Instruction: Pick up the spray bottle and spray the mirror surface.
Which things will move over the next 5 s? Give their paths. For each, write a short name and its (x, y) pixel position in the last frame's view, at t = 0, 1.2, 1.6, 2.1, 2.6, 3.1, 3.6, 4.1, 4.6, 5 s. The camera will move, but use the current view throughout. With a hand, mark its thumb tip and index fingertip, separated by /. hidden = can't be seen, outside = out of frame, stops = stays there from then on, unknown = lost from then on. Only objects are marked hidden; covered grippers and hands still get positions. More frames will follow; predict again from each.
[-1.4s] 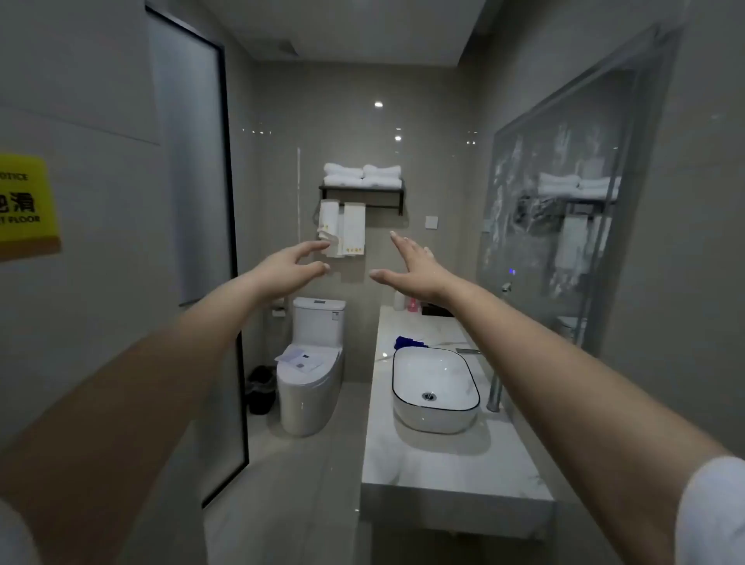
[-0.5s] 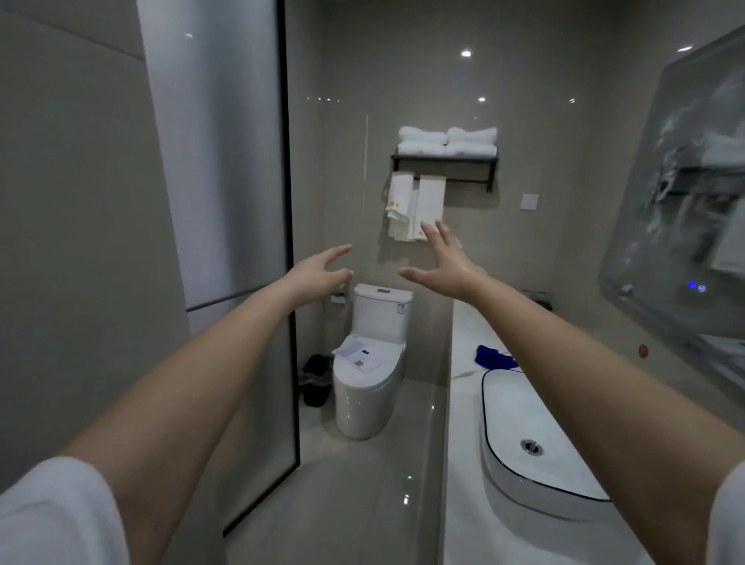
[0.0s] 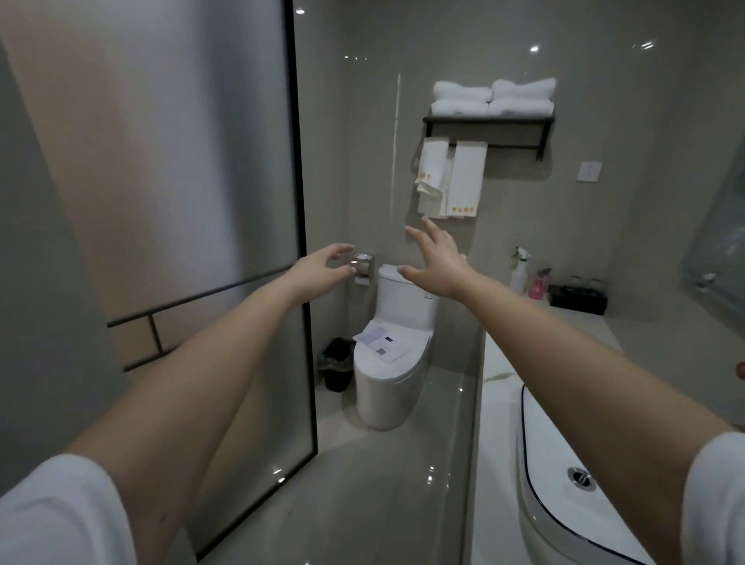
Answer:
left hand: (353, 268)/(353, 246) (392, 211)/(393, 200) (413, 205)/(417, 195) (448, 205)/(455, 196) (522, 204)/(531, 195) (590, 220)/(606, 211) (595, 243)/(612, 238) (561, 286)/(575, 286) (542, 298)/(552, 298) (518, 281)/(524, 279)
right hand: (399, 266)/(408, 225) (419, 210)/(428, 192) (437, 209)/(450, 191) (470, 212)/(488, 198) (543, 210)/(566, 194) (613, 227)/(646, 212) (606, 253)/(639, 245) (570, 294)/(596, 296) (551, 302)/(572, 303) (527, 284)/(543, 282)

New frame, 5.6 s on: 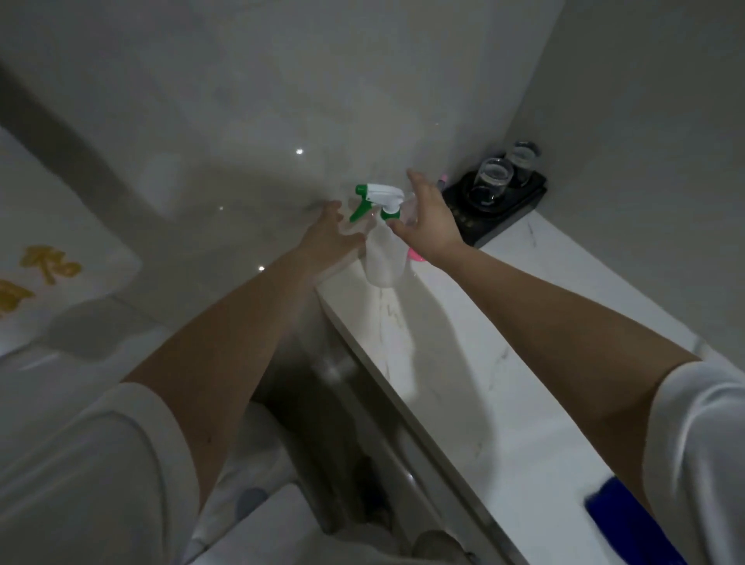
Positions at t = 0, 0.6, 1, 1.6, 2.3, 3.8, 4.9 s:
white spray bottle with green trigger: (385, 245) (397, 251) (484, 259) outside outside outside outside
left hand: (370, 238)/(340, 208) (398, 211)/(400, 209) (522, 199)/(514, 190) outside unknown
right hand: (389, 219)/(410, 172) (409, 216)/(411, 206) (535, 207)/(540, 197) outside unknown

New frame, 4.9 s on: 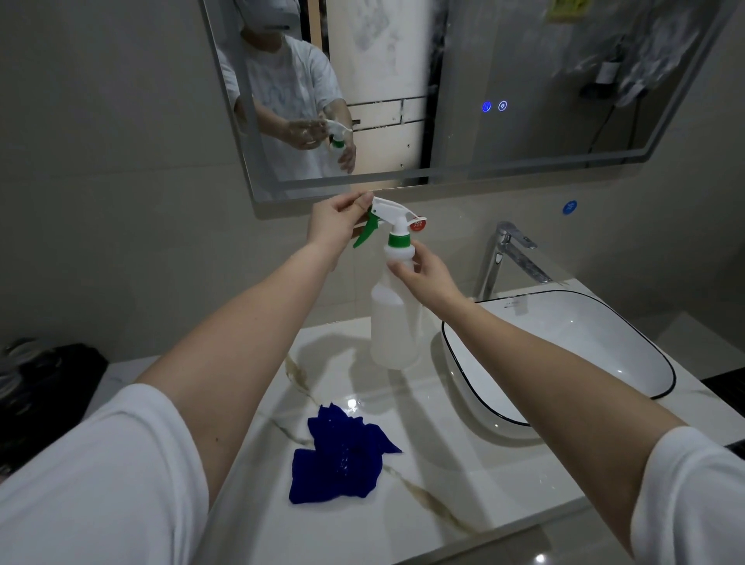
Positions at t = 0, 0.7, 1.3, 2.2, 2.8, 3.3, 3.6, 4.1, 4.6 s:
white spray bottle with green trigger: (396, 299) (399, 303) (401, 297) (380, 295) (320, 92) (303, 20) outside outside outside
left hand: (370, 196)/(371, 198) (374, 206)/(376, 200) (379, 222)/(376, 209) (358, 210)/(355, 211) (337, 180)/(309, 130) (319, 122)/(286, 62) (321, 87)/(283, 29) (311, 66)/outside (364, 101)/(330, 27)
right hand: (390, 260)/(394, 247) (393, 263)/(398, 248) (393, 255)/(403, 243) (349, 240)/(358, 220) outside outside outside outside outside

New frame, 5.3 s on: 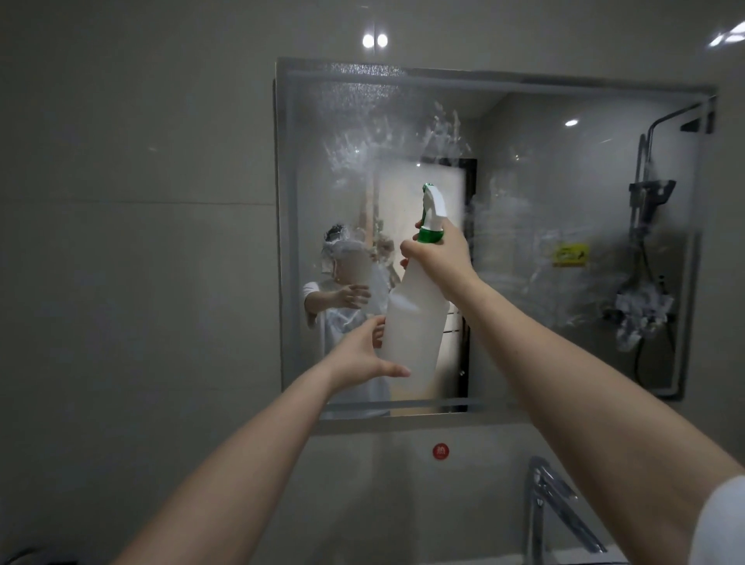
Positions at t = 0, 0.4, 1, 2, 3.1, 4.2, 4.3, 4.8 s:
white spray bottle with green trigger: (417, 303) (428, 315) (506, 296) (586, 298) (738, 324) outside outside outside
left hand: (412, 373)/(394, 319) (419, 383)/(406, 330) (501, 362)/(475, 315) (574, 356)/(552, 310) (727, 386)/(689, 339) outside outside outside/(742, 457)
right hand: (399, 246)/(411, 232) (412, 263)/(421, 248) (492, 242)/(501, 227) (580, 240)/(581, 226) (730, 269)/(733, 250) outside outside outside

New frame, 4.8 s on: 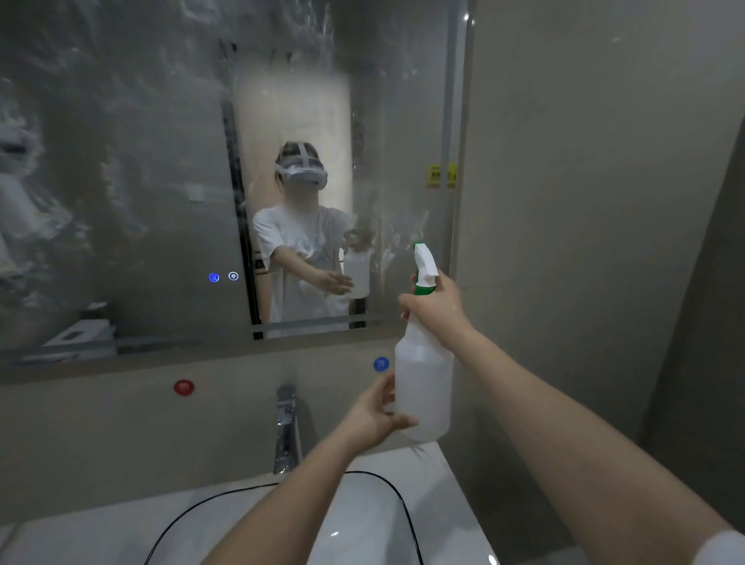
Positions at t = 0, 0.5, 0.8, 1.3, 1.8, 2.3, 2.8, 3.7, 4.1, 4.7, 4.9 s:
white spray bottle with green trigger: (424, 356) (414, 337) (380, 330) (292, 330) (177, 335) (42, 336) outside outside outside outside outside
left hand: (414, 422)/(404, 374) (401, 403)/(388, 358) (370, 396)/(359, 350) (283, 401)/(276, 352) (167, 409)/(160, 363) (42, 415)/(34, 366) outside outside outside outside outside
right hand: (403, 302)/(410, 289) (396, 284)/(401, 269) (357, 276)/(364, 260) (253, 267)/(270, 258) (132, 275)/(148, 261) outside outside outside outside outside outside

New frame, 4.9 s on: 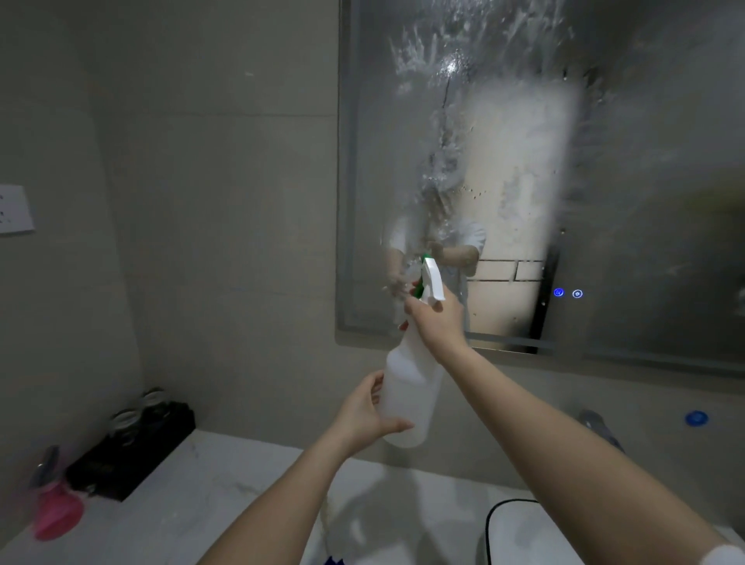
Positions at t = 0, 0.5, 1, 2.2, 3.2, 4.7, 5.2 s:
white spray bottle with green trigger: (413, 367) (451, 370) (461, 376) (649, 396) outside outside outside
left hand: (416, 428)/(391, 378) (456, 432)/(431, 380) (460, 432)/(438, 384) (654, 455)/(610, 404) outside outside outside/(724, 551)
right hand: (413, 306)/(413, 301) (452, 307)/(453, 300) (457, 310)/(458, 306) (646, 325)/(639, 319) outside outside outside/(744, 437)

